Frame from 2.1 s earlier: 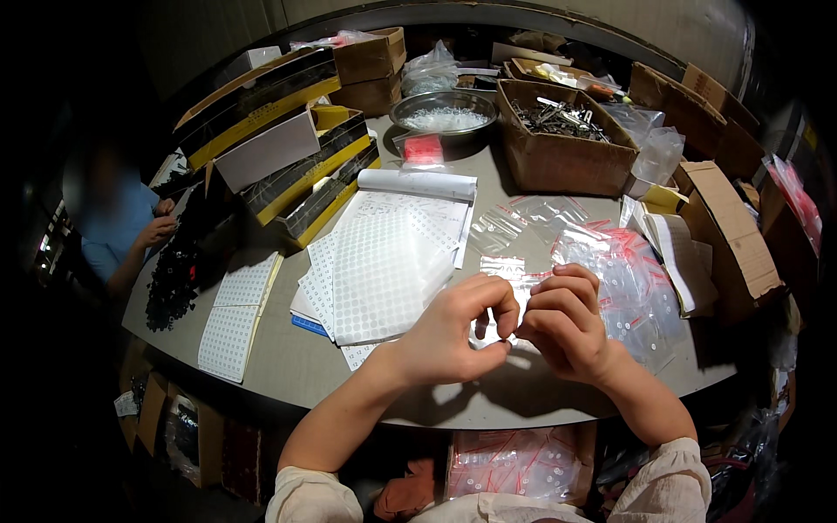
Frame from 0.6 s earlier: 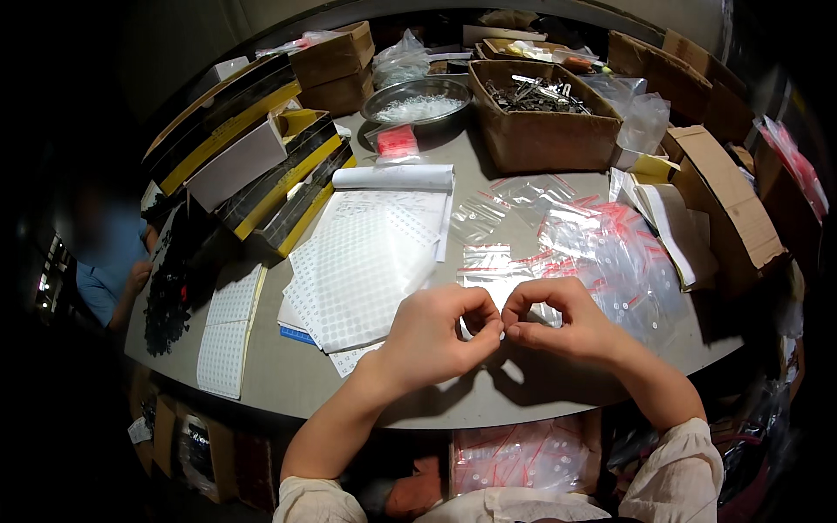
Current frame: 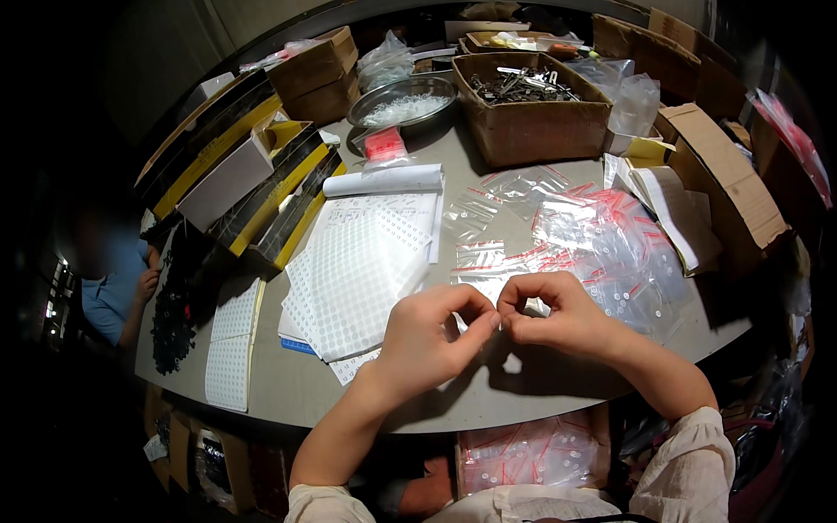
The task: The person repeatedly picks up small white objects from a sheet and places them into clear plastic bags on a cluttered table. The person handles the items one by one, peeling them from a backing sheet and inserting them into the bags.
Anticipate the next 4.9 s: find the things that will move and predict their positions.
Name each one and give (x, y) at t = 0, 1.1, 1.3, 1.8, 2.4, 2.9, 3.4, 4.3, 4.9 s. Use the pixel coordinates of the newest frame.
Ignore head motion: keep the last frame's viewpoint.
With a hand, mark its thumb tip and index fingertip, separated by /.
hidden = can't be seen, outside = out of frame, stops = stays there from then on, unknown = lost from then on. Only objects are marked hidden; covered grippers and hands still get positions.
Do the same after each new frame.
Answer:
left hand: (489, 319)/(484, 314) (488, 317)/(488, 309) (488, 317)/(488, 311) (487, 325)/(476, 323) (485, 323)/(484, 318) (485, 319)/(486, 313) (482, 325)/(476, 324) (477, 333)/(478, 325) (475, 328)/(473, 322)
right hand: (510, 329)/(512, 324) (504, 332)/(513, 314) (508, 324)/(513, 312) (502, 333)/(506, 321) (508, 326)/(510, 312) (506, 321)/(512, 314) (499, 339)/(501, 322) (499, 330)/(495, 329) (496, 327)/(497, 328)

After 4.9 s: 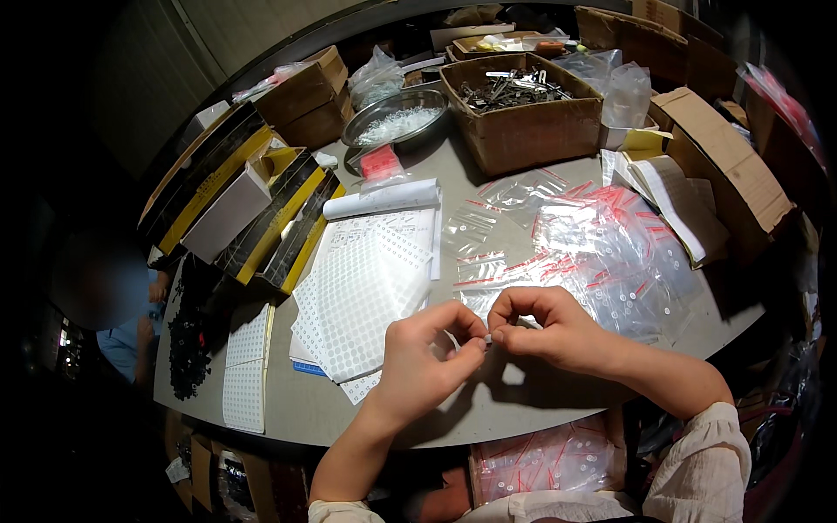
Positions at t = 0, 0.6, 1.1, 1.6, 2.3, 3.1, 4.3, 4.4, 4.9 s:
pale green-dotted sticker sheet: (353, 316) (353, 316) (353, 316) (353, 316) (338, 337) (295, 349) (276, 372) (280, 372) (296, 372)
long blue-printed sticker sheet: hidden hidden hidden hidden (382, 297) (382, 297) (386, 335) (395, 372) (451, 420)
short folded white sticker sheet: (408, 280) (408, 280) (408, 280) (408, 280) (408, 280) (366, 303) (387, 257) stops
left hand: (478, 342)/(476, 336) (463, 311)/(463, 303) (440, 335)/(461, 323) (441, 366)/(466, 335) (360, 393)/(340, 367) (309, 393)/(279, 365) (322, 405)/(319, 392) (332, 406)/(330, 393) (390, 434)/(386, 431)
right hand: (498, 340)/(500, 340) (511, 300)/(513, 292) (510, 290)/(515, 285) (497, 331)/(486, 320) (505, 320)/(500, 315) (401, 363)/(368, 322) (427, 435)/(410, 422) (430, 471)/(420, 458) (449, 439)/(426, 421)

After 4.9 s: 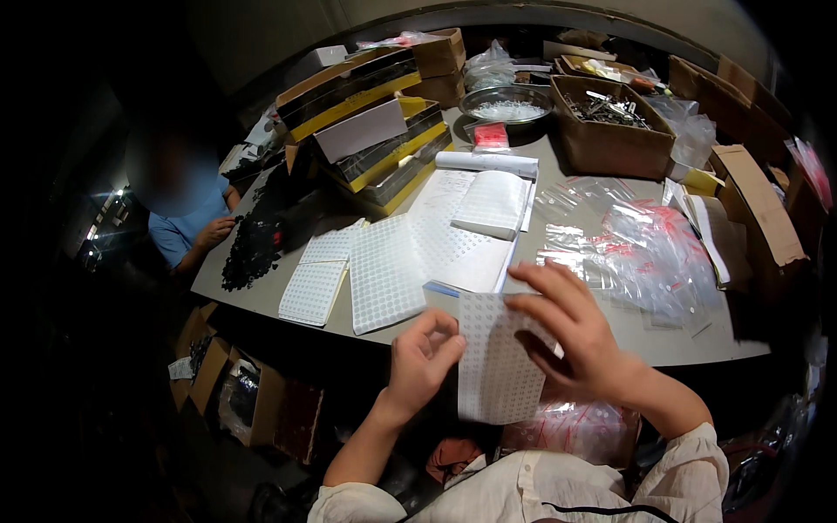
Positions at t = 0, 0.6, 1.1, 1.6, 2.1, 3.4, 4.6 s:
long blue-printed sticker sheet: (501, 358) (516, 381) (514, 385) (508, 372) (382, 263) (375, 271) (375, 271)
short folded white sticker sheet: (492, 204) (492, 204) (492, 204) (492, 204) (492, 204) (482, 241) (545, 399)
left hand: (461, 341)/(457, 338) (509, 336)/(514, 318) (510, 331)/(515, 317) (476, 316)/(484, 307) (333, 214)/(342, 208) (443, 306)/(419, 263) (528, 380)/(531, 370)
right hand: (523, 342)/(517, 313) (534, 337)/(529, 307) (533, 322)/(530, 309) (567, 260)/(569, 255) (570, 247)/(566, 238) (517, 239)/(514, 228) (567, 377)/(567, 365)

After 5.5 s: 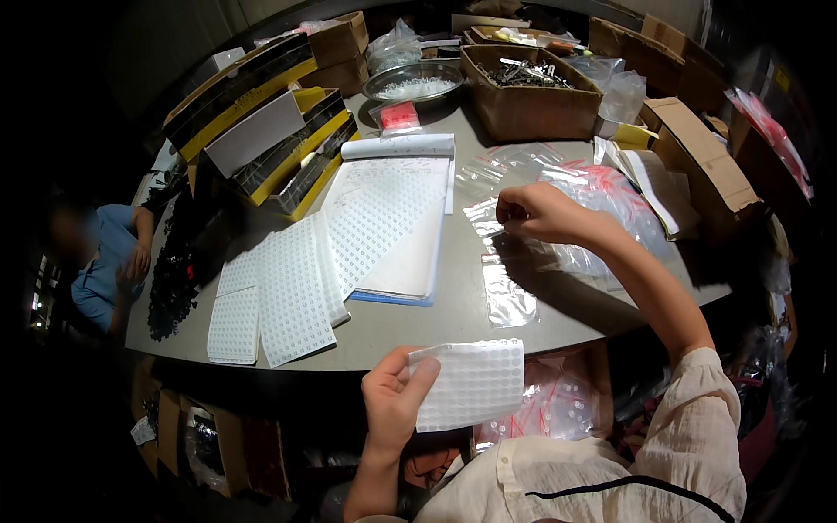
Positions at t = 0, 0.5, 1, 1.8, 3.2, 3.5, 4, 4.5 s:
short folded white sticker sheet: (471, 383) (472, 341) (488, 344) (493, 319) (496, 325) (492, 340) (495, 334) (409, 393)
clear zip bag with red strip: (488, 224) (488, 223) (466, 208) stops
clear zip bag with red strip: (484, 177) (484, 177) (484, 177) (483, 179) (483, 176) (483, 176) (483, 176) (470, 192)
left hand: (433, 363)/(436, 352) (436, 319)/(440, 310) (448, 297)/(453, 300) (447, 300)/(447, 314) (446, 301)/(449, 310) (444, 301)/(453, 301) (442, 300)/(450, 303) (333, 316)/(361, 318)
right hand: (513, 233)/(508, 223) (503, 227)/(504, 210) (482, 300)/(474, 287) (497, 177)/(507, 166) (486, 256)/(486, 239) (481, 299)/(469, 289) (525, 188)/(518, 174) (492, 221)/(479, 177)

